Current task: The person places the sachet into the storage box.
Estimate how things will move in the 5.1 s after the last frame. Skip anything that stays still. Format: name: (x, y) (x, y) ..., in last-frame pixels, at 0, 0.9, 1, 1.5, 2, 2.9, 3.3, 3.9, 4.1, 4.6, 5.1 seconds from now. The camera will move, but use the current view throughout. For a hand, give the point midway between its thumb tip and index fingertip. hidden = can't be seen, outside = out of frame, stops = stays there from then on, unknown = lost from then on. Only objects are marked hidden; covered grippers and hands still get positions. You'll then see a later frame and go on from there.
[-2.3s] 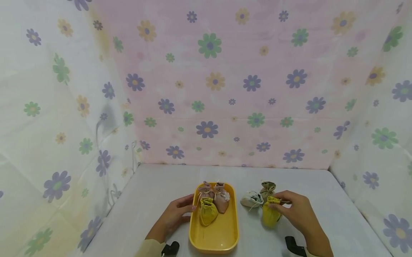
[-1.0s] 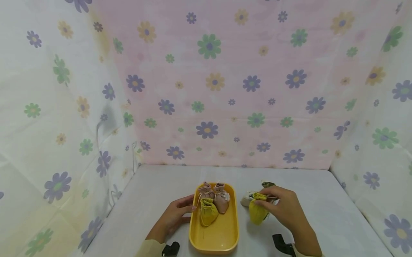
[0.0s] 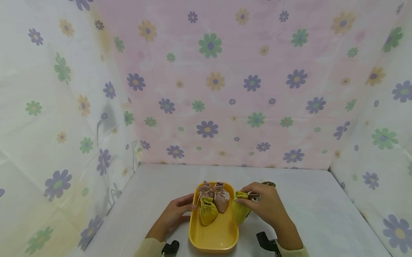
yellow drawstring sachet: (241, 208) (226, 210) (225, 211) (225, 215) stops
right hand: (233, 197) (219, 200) (218, 201) (217, 204) (216, 206) (221, 206) (228, 206) (246, 195) stops

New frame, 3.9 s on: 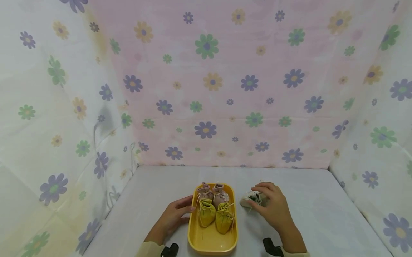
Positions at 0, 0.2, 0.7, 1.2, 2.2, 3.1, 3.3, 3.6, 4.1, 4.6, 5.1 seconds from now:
pale blue drawstring sachet: (249, 201) (249, 201) (249, 201) (248, 201) (247, 204) (246, 205) (245, 206) (245, 207) (237, 212) (223, 220) (211, 226)
right hand: (245, 196) (246, 196) (247, 197) (248, 197) (247, 193) (247, 190) (246, 189) (244, 189) (235, 194) (220, 203) (207, 211)

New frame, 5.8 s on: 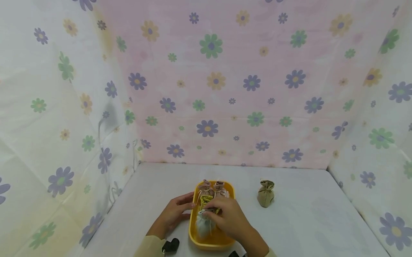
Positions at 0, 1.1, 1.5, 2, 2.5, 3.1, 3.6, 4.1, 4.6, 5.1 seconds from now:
right hand: (198, 212) (196, 217) (199, 213) (215, 198) (235, 185) (256, 177) (262, 182) (264, 181) (265, 181) (266, 178)

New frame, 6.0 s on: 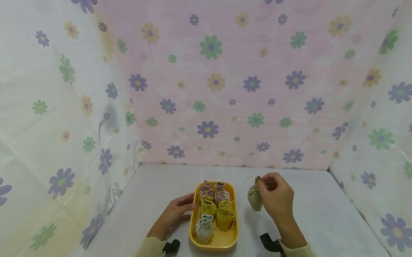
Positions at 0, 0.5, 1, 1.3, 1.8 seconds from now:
olive green drawstring sachet: (256, 196) (249, 200) (240, 209) (233, 216) (225, 225)
right hand: (257, 180) (250, 185) (238, 194) (230, 201) (223, 212)

